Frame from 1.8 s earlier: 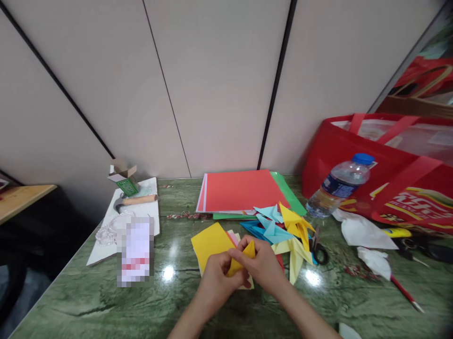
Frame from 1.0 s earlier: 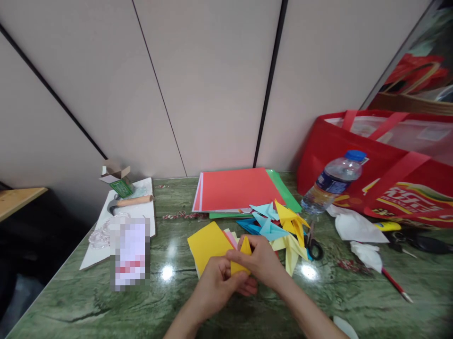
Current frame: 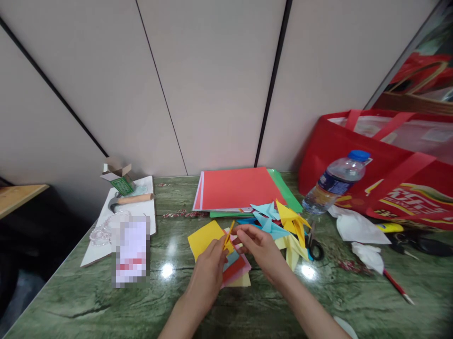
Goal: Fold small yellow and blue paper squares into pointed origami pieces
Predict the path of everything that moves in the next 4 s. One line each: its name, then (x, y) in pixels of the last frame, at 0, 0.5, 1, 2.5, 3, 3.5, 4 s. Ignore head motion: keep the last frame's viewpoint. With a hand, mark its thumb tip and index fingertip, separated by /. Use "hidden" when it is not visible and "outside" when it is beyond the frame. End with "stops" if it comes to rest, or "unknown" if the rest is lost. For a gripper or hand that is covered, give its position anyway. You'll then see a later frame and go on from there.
yellow pointed origami piece: (229, 236) (226, 248) (223, 247) (226, 248) (224, 247) (221, 258) (221, 265)
left hand: (228, 252)/(235, 240) (224, 242)/(227, 252) (225, 241)/(225, 238) (235, 256)/(238, 252) (229, 250)/(213, 220) (225, 245)/(228, 243) (228, 249)/(228, 249)
right hand: (237, 231)/(233, 236) (230, 257)/(226, 241) (232, 243)/(226, 237) (235, 243)/(234, 229) (235, 242)/(228, 232) (232, 248)/(221, 234) (231, 253)/(222, 239)

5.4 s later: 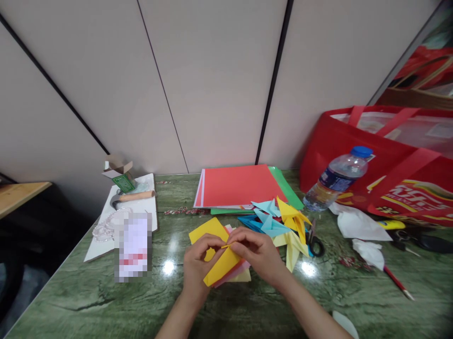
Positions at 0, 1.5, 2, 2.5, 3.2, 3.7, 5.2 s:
yellow pointed origami piece: (224, 264) (229, 237) (228, 238) (233, 247) (242, 252) (227, 239) (262, 202)
yellow paper square: (207, 231) (207, 231) (207, 231) (207, 231) (207, 231) (207, 231) (222, 242)
left hand: (225, 248)/(226, 249) (234, 247)/(232, 246) (234, 250)/(232, 254) (231, 255)/(233, 263) (237, 260)/(239, 270) (232, 249)/(223, 259) (217, 265)/(227, 261)
right hand: (231, 244)/(228, 249) (235, 235)/(237, 234) (234, 242)/(235, 229) (228, 254)/(227, 243) (227, 250)/(233, 258) (227, 244)/(230, 251) (245, 244)/(233, 237)

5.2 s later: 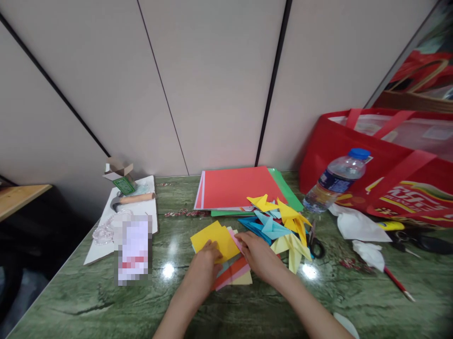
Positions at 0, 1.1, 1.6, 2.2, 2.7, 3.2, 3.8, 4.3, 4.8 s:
yellow paper square: (223, 244) (220, 230) (227, 240) (226, 243) (227, 243) (228, 243) (228, 244) (228, 243) (230, 247)
left hand: (218, 267)/(228, 263) (220, 241)/(199, 212) (217, 237)/(212, 223) (215, 236)/(213, 229) (215, 237)/(212, 227) (215, 237)/(212, 227) (215, 237)/(211, 227) (215, 237)/(211, 229) (220, 239)/(216, 233)
right hand: (245, 246)/(234, 239) (230, 246)/(232, 244) (230, 247)/(229, 230) (233, 239)/(228, 235) stops

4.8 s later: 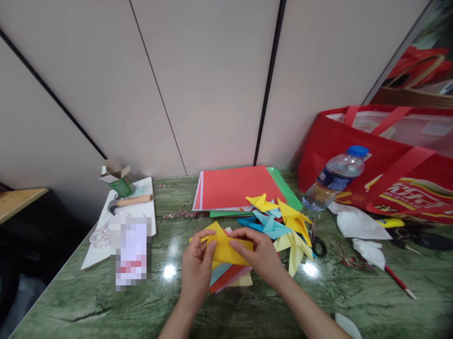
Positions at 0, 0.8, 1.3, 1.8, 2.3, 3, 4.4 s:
left hand: (219, 241)/(215, 235) (230, 247)/(229, 241) (228, 246)/(229, 246) (224, 244)/(225, 243) (224, 246)/(220, 226) (215, 243)/(217, 239) (214, 241)/(215, 237)
right hand: (231, 242)/(229, 238) (236, 234)/(237, 239) (237, 234)/(236, 240) (238, 235)/(237, 240) (233, 244)/(233, 249) (231, 247)/(231, 237) (235, 239)/(238, 243)

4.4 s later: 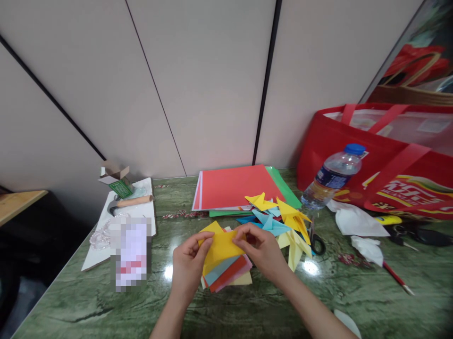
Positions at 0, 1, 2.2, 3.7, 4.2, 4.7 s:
left hand: (213, 241)/(214, 237) (212, 240)/(213, 235) (207, 236)/(208, 232) (210, 241)/(214, 238) (213, 238)/(209, 224) (233, 251)/(226, 242)
right hand: (235, 239)/(237, 242) (228, 251)/(229, 240) (234, 244)/(230, 240) (232, 244)/(225, 232) (233, 241)/(226, 233) (238, 236)/(229, 228)

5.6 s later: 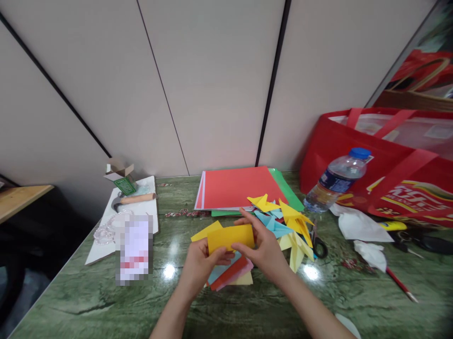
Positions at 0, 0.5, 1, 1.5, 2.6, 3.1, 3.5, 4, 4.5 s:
yellow paper square: (230, 238) (228, 236) (218, 230) (228, 236) stops
left hand: (232, 248)/(230, 246) (230, 246)/(228, 243) (219, 238)/(215, 236) (225, 247)/(220, 235) (223, 240)/(225, 236) (222, 237)/(225, 228) (221, 236)/(224, 228) (232, 248)/(227, 231) (227, 241)/(226, 232)
right hand: (235, 242)/(239, 211) (236, 244)/(241, 210) (248, 226)/(253, 204) (237, 240)/(240, 214) (241, 234)/(241, 214) (229, 249)/(226, 252) (231, 244)/(238, 233) (232, 242)/(240, 238) (232, 242)/(239, 239)

